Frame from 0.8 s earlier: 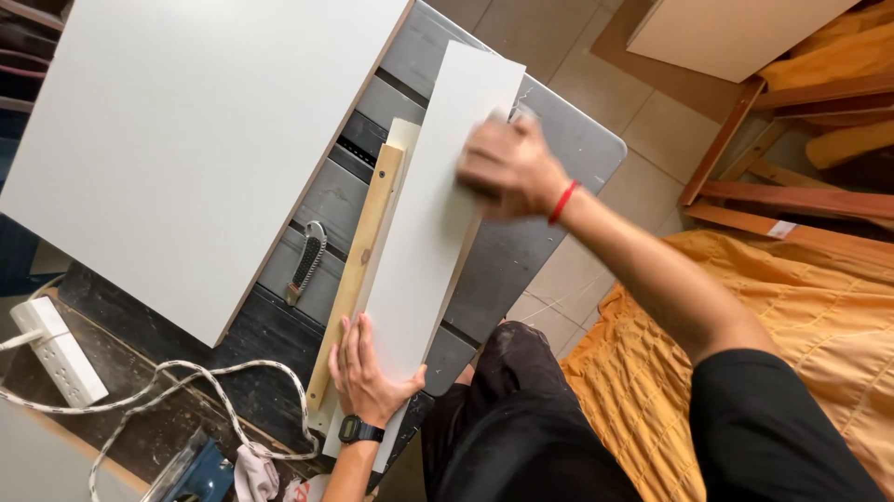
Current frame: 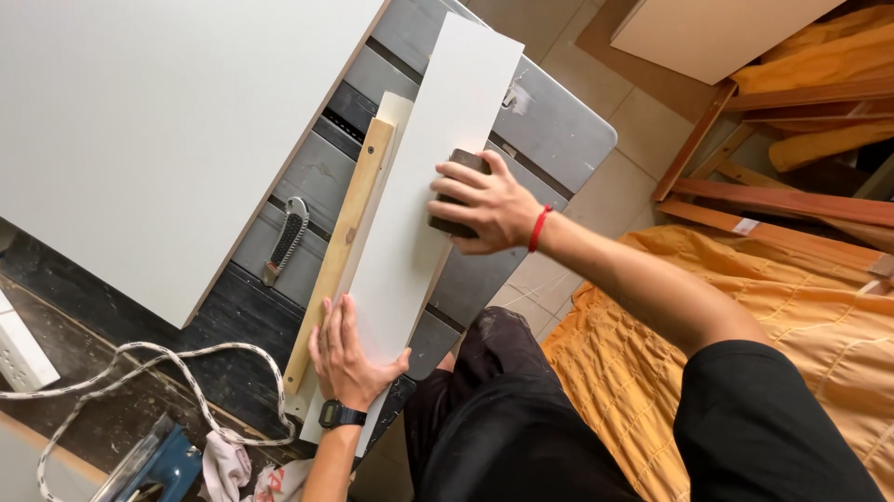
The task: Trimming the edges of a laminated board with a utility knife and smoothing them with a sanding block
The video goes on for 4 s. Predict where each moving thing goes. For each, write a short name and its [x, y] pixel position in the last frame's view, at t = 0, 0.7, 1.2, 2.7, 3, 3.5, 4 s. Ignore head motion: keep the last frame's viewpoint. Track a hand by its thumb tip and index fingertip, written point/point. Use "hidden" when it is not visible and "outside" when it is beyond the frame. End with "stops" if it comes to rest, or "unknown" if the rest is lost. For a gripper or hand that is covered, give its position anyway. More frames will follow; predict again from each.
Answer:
dark sanding block: [458, 192] [484, 114] [452, 235] [370, 420] [355, 471] [392, 401] [388, 388]
left hand: [408, 349]/[344, 298] [408, 350]/[346, 298] [409, 356]/[346, 299] [366, 329]/[347, 297] [369, 323]/[349, 297] [366, 323]/[348, 293] [359, 337]/[345, 302]
right hand: [448, 234]/[433, 209] [472, 117]/[478, 86] [439, 255]/[430, 239] [370, 410]/[369, 402] [359, 461]/[349, 455] [389, 412]/[376, 423] [388, 407]/[377, 395]

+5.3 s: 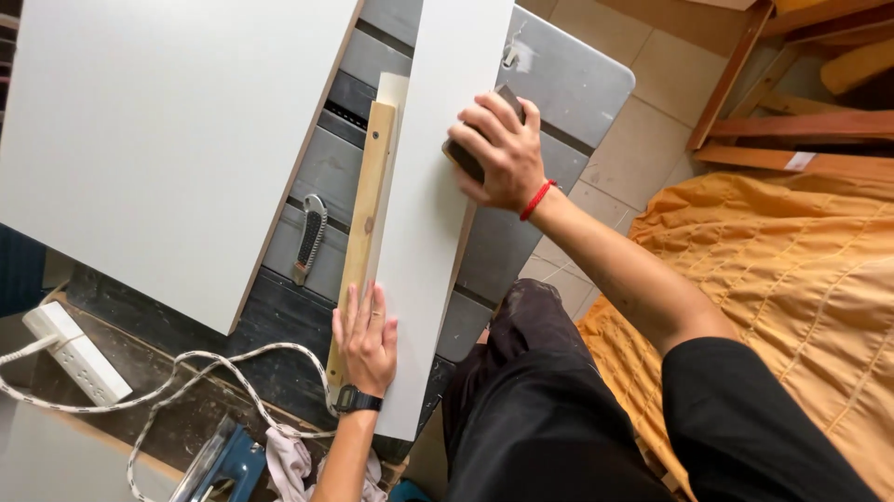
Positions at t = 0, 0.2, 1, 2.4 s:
dark sanding block: [483, 137] [470, 138] [454, 81] [419, 395]
left hand: [396, 322]/[379, 287] [397, 322]/[378, 287] [394, 322]/[377, 289] [375, 312]/[372, 282]
right hand: [454, 172]/[446, 142] [467, 161]/[447, 142] [442, 91]/[438, 90] [399, 403]/[394, 383]

